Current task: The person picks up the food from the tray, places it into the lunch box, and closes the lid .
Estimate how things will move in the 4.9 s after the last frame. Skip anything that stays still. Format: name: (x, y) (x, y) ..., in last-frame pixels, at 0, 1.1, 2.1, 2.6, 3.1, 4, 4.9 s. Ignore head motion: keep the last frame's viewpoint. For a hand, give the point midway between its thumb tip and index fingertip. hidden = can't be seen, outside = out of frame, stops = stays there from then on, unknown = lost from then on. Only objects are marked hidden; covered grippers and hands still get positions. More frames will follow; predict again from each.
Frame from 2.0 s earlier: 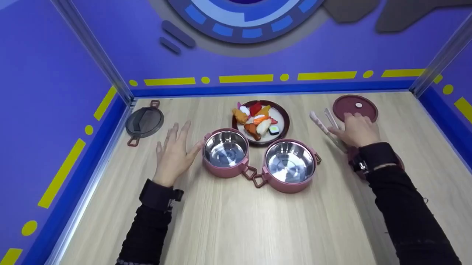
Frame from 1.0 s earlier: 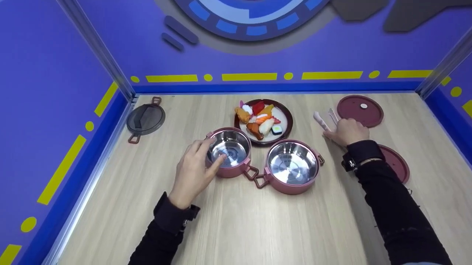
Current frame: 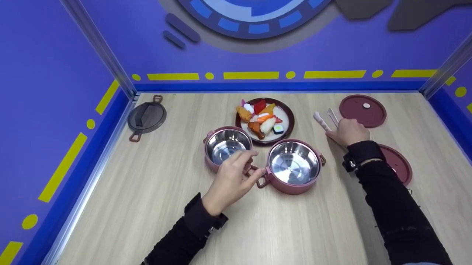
pink tongs: (329, 122) (329, 123) (329, 122) (327, 120) (327, 116) (314, 118) (291, 121)
left hand: (264, 165) (275, 160) stops
right hand: (336, 137) (336, 138) (337, 131) (337, 125) (334, 123) (320, 125) (301, 131)

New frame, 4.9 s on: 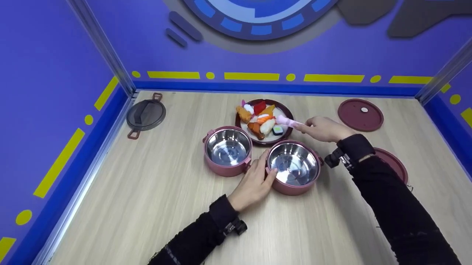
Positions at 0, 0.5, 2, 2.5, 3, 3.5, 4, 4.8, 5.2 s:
pink tongs: (291, 123) (282, 123) (279, 121) (281, 120) (280, 120) (276, 124) (277, 124) (279, 122) (280, 121)
right hand: (301, 133) (294, 132) (289, 130) (289, 129) (289, 130) (287, 133) (287, 133) (289, 132) (290, 130)

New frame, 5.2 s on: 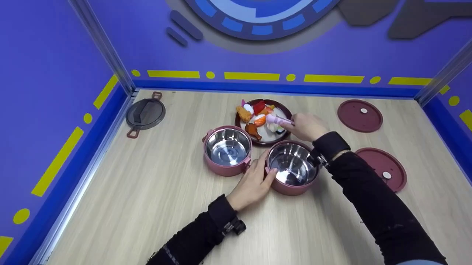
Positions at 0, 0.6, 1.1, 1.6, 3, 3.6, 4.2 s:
pink tongs: (280, 121) (283, 117) (289, 114) (299, 113) (313, 126) (315, 140) (312, 152)
white shrimp sushi with red tail: (273, 126) (276, 120) (279, 114) (286, 112) (299, 122) (301, 139) (299, 152)
right hand: (290, 130) (293, 127) (298, 125) (306, 124) (323, 138) (324, 150) (323, 161)

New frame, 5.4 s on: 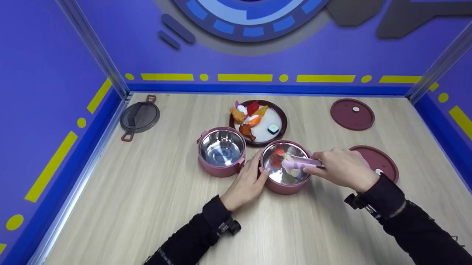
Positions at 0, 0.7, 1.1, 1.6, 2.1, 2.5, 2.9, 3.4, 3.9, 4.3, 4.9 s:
pink tongs: (302, 163) (302, 163) (301, 162) (301, 162) (301, 160) (297, 148) (281, 137) (260, 133) (257, 129) stops
right hand: (312, 170) (311, 170) (312, 170) (312, 170) (311, 167) (309, 158) (293, 146) (274, 139) (269, 135) (268, 136) (263, 137)

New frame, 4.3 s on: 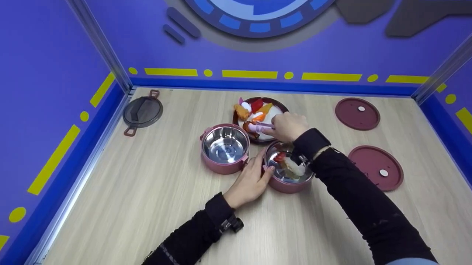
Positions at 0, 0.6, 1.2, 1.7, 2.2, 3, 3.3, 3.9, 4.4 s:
pink tongs: (261, 127) (259, 129) (259, 129) (260, 128) (262, 127) (271, 124) (275, 125) (284, 126) (293, 129)
brown toy chicken piece: (249, 130) (249, 130) (250, 132) (253, 131) (255, 127) (260, 123) (262, 123) (270, 123) (277, 125)
right hand: (272, 133) (267, 134) (267, 134) (269, 135) (271, 133) (280, 133) (283, 133) (292, 133) (301, 136)

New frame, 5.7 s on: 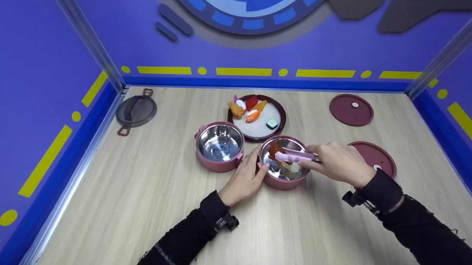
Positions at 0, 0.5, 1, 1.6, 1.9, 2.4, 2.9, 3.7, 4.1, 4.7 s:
pink tongs: (296, 156) (293, 164) (289, 167) (289, 168) (289, 167) (289, 163) (289, 168) (291, 167) (294, 157) (289, 135)
brown toy chicken piece: (277, 153) (274, 161) (273, 164) (276, 171) (276, 172) (276, 163) stops
right hand: (305, 162) (301, 169) (302, 175) (300, 175) (300, 175) (302, 170) (300, 175) (301, 172) (304, 164) (299, 143)

